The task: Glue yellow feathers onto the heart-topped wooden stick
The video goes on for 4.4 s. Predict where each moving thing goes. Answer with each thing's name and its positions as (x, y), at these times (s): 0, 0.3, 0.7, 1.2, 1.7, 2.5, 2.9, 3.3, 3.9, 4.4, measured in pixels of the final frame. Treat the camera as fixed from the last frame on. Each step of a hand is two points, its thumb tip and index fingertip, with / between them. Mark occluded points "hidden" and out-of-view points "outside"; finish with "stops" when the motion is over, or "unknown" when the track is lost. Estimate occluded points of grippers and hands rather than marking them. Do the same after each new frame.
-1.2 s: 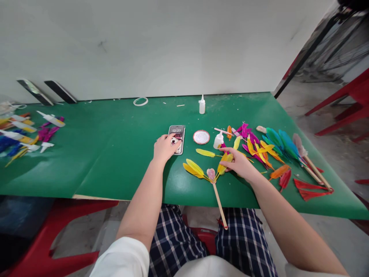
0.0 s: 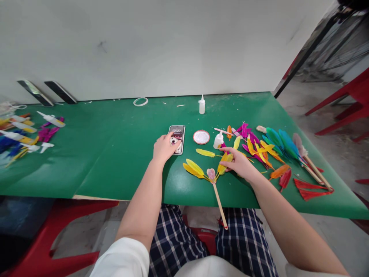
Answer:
yellow feather: (225, 161) (225, 161) (225, 161) (225, 161) (225, 160) (226, 155) (201, 141) (197, 146) (220, 171) (223, 174)
white glue bottle with yellow label: (219, 140) (219, 140) (219, 140) (219, 140) (219, 140) (219, 140) (219, 140) (227, 131) (229, 139) (237, 136)
left hand: (179, 141)/(174, 132) (180, 141)/(175, 133) (180, 141)/(175, 134) (180, 141)/(175, 134) (178, 138)/(173, 129) (218, 164)/(221, 163) (205, 151)/(203, 147) (201, 150)/(200, 148) (212, 163)/(218, 162) (214, 164)/(220, 164)
right hand: (220, 162)/(219, 150) (220, 162)/(219, 150) (220, 162)/(219, 150) (220, 162)/(219, 150) (220, 162)/(219, 149) (223, 157)/(223, 143) (222, 146)/(225, 135) (220, 136)/(219, 132) (229, 131)/(232, 134) (224, 133)/(231, 132)

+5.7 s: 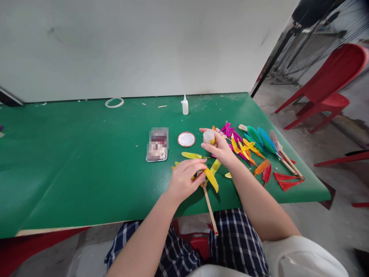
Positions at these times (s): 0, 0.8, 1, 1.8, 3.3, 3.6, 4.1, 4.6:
yellow feather: (211, 179) (211, 181) (212, 181) (215, 187) (215, 188) stops
white glue bottle with yellow label: (209, 138) (220, 136) (223, 142) (222, 140) (217, 141) (218, 141) (220, 140) (226, 143)
left hand: (205, 171)/(207, 169) (205, 173)/(209, 171) (206, 175)/(210, 172) (209, 178)/(217, 177) (210, 179)/(216, 178) (210, 179)/(217, 178) (209, 180)/(218, 179) (210, 182)/(219, 180)
right hand: (202, 144)/(200, 131) (207, 138)/(216, 134) (221, 126)/(221, 130) (235, 124)/(216, 135) (227, 124)/(214, 138) (229, 124)/(214, 138) (234, 123)/(217, 136) (240, 129)/(221, 140)

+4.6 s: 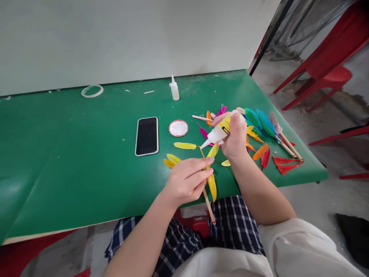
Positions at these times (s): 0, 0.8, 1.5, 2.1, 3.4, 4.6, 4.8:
right hand: (238, 112)/(215, 127) (234, 111)/(213, 128) (233, 114)/(213, 126) (233, 116)/(213, 128) (248, 113)/(217, 120) (238, 120)/(213, 129) (239, 118)/(211, 127)

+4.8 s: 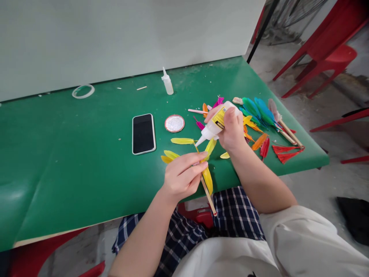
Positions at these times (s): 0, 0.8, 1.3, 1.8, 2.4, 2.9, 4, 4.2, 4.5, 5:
right hand: (233, 107)/(206, 119) (232, 105)/(205, 116) (231, 105)/(205, 119) (230, 105)/(204, 118) (235, 104)/(204, 112) (228, 101)/(202, 110) (230, 101)/(202, 115) (234, 99)/(203, 113) (231, 101)/(202, 114) (231, 102)/(202, 116)

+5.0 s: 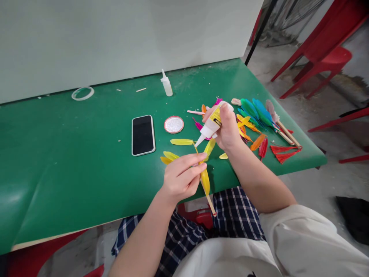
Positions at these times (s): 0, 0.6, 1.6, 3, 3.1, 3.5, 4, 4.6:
yellow feather: (205, 180) (205, 180) (204, 180) (201, 187) (199, 187) (198, 186) (199, 181) (198, 179)
white glue bottle with yellow label: (214, 123) (213, 122) (214, 122) (208, 124) (208, 124) (207, 116) (209, 124) (206, 125)
left hand: (199, 168)/(209, 168) (199, 168)/(208, 168) (198, 169)/(209, 169) (195, 173)/(204, 174) (194, 171)/(202, 173) (192, 171)/(201, 172) (195, 168)/(204, 168) (194, 166)/(203, 165)
right hand: (229, 103)/(201, 117) (227, 103)/(203, 115) (227, 102)/(206, 118) (218, 105)/(201, 123) (217, 105)/(202, 123) (222, 99)/(203, 113) (216, 104)/(205, 119) (209, 108)/(204, 122)

